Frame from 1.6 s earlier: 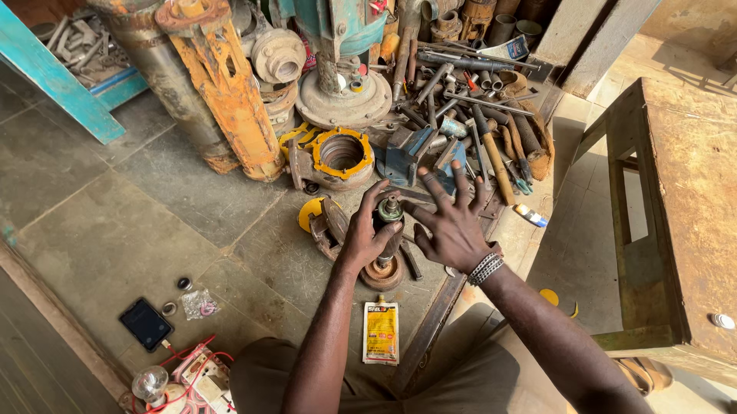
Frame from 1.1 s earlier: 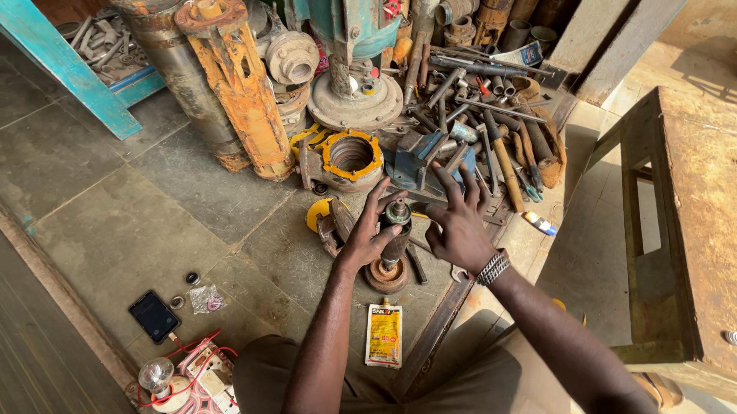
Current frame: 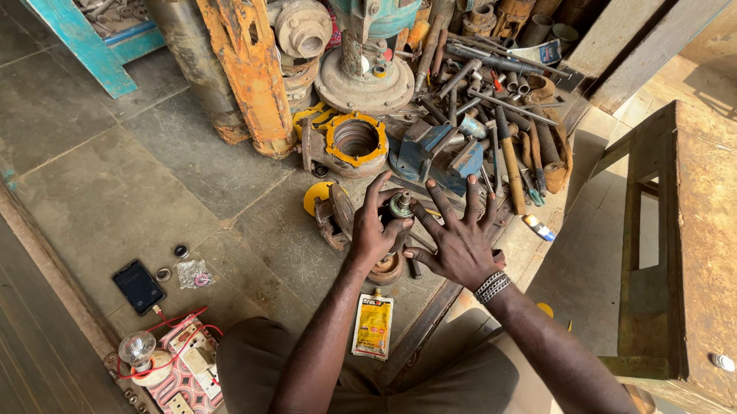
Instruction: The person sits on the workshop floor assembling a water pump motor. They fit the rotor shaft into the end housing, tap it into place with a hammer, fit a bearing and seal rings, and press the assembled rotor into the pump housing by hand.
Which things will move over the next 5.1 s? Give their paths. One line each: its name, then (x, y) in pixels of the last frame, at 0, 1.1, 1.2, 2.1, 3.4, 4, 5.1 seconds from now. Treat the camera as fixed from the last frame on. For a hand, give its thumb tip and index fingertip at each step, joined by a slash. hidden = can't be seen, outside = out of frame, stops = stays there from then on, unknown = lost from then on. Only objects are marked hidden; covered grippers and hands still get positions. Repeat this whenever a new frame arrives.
left hand: (410, 221)/(387, 172) (421, 230)/(397, 181) (420, 229)/(397, 179) (426, 227)/(394, 177) (416, 227)/(388, 175) (419, 230)/(399, 177) (416, 225)/(405, 200)
right hand: (406, 253)/(414, 203) (396, 245)/(411, 210) (398, 248)/(409, 211) (402, 245)/(409, 210) (421, 243)/(418, 207) (408, 234)/(413, 199) (398, 237)/(410, 208)

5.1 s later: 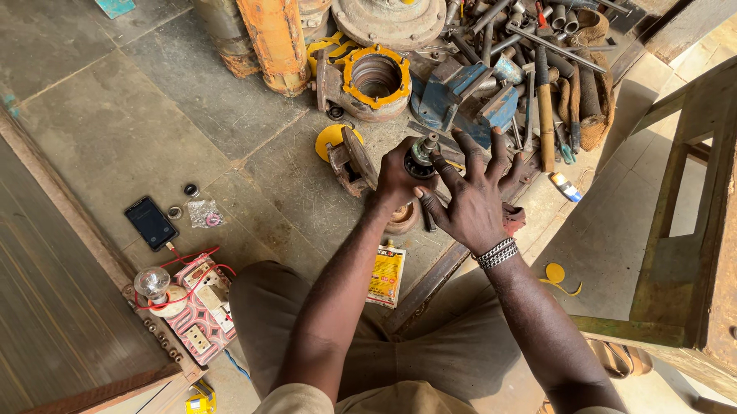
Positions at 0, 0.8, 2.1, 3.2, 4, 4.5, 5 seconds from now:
yellow and white grease pouch: (385, 276) (385, 276) (396, 279) (427, 250) (419, 256) (424, 244) (412, 253)
left hand: (437, 177)/(428, 149) (438, 178)/(422, 148) (396, 266)/(379, 242) (411, 275)/(410, 267) (412, 239)/(405, 242) (428, 221)/(416, 221) (417, 219)/(415, 216)
right hand: (419, 189)/(434, 158) (421, 182)/(432, 145) (411, 271)/(424, 226) (414, 249)/(436, 218) (417, 243)/(440, 206) (421, 227)/(442, 186) (416, 227)/(424, 199)

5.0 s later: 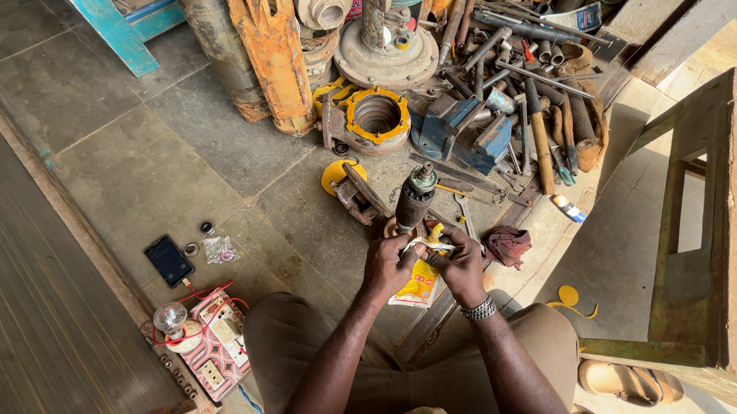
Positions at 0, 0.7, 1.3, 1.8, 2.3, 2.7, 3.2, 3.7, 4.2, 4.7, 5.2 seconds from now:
yellow and white grease pouch: (418, 277) (409, 281) (406, 301) stops
left hand: (421, 245)/(419, 243) (407, 255)/(402, 254) (396, 252)/(382, 229) (434, 193)/(430, 147) (434, 191)/(408, 159) (429, 193)/(412, 153) (435, 193)/(414, 163) (427, 195)/(419, 153) (434, 193)/(420, 157) (432, 192)/(419, 150) (435, 195)/(420, 163)
right hand: (421, 253)/(428, 225) (435, 243)/(459, 197) (414, 230)/(440, 177) (433, 205)/(431, 168) (478, 186)/(448, 167) (442, 200)/(427, 169) (461, 193)/(443, 164) (431, 213)/(436, 171) (434, 200)/(433, 169) (440, 204)/(436, 170) (430, 226)/(434, 168)

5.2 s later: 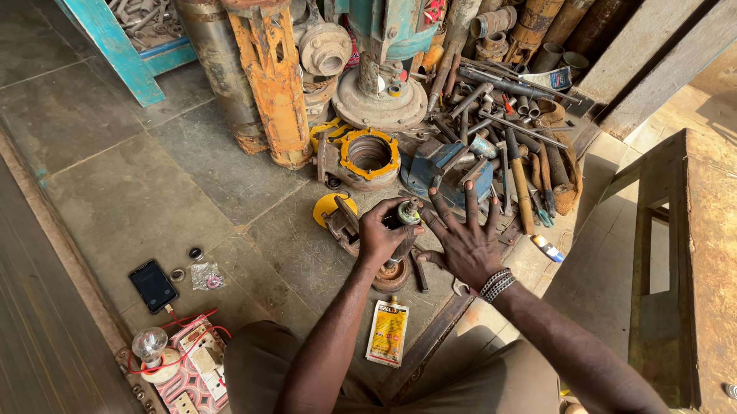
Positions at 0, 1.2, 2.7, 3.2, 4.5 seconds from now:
left hand: (421, 229)/(408, 198) (418, 243)/(417, 197) (426, 221)/(401, 200) (433, 228)/(412, 206) (436, 228)/(408, 208)
right hand: (416, 258)/(421, 203) (402, 252)/(422, 208) (408, 241)/(426, 200) (421, 269)/(430, 208) (443, 230)/(433, 203)

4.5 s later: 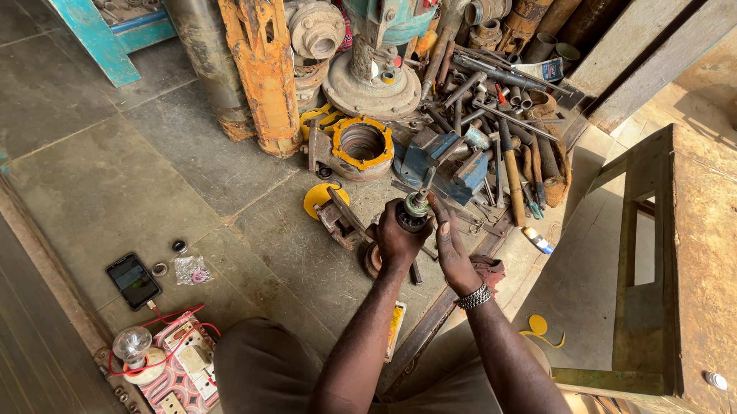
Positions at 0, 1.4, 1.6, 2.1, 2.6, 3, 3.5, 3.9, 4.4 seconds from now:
left hand: (433, 222)/(404, 200) (431, 212)/(407, 194) (428, 232)/(419, 186) (437, 218)/(411, 192) (429, 232)/(424, 194) (432, 212)/(408, 194) (431, 229)/(418, 188) (435, 215)/(411, 194) (431, 224)/(413, 193)
right hand: (443, 225)/(432, 197) (418, 253)/(435, 202) (440, 232)/(449, 191) (400, 236)/(433, 196) (433, 236)/(443, 195) (407, 230)/(431, 194) (439, 229)/(448, 195) (412, 230)/(433, 195) (433, 239)/(455, 202)

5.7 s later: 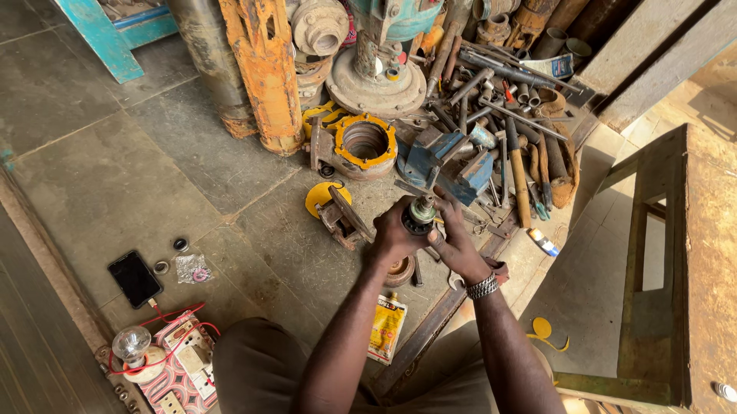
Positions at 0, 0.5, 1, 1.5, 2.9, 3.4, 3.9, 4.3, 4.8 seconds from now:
left hand: (435, 235)/(423, 202) (434, 217)/(404, 199) (441, 215)/(401, 187) (431, 236)/(430, 193) (441, 208)/(413, 184) (435, 220)/(424, 197) (438, 221)/(421, 193) (439, 217)/(423, 191) (427, 231)/(423, 196)
right hand: (426, 234)/(430, 196) (407, 241)/(431, 197) (394, 245)/(434, 199) (421, 245)/(446, 202) (397, 255)/(435, 211) (421, 247)/(439, 214) (405, 233)/(416, 192) (437, 230)/(448, 200) (436, 235)/(442, 202)

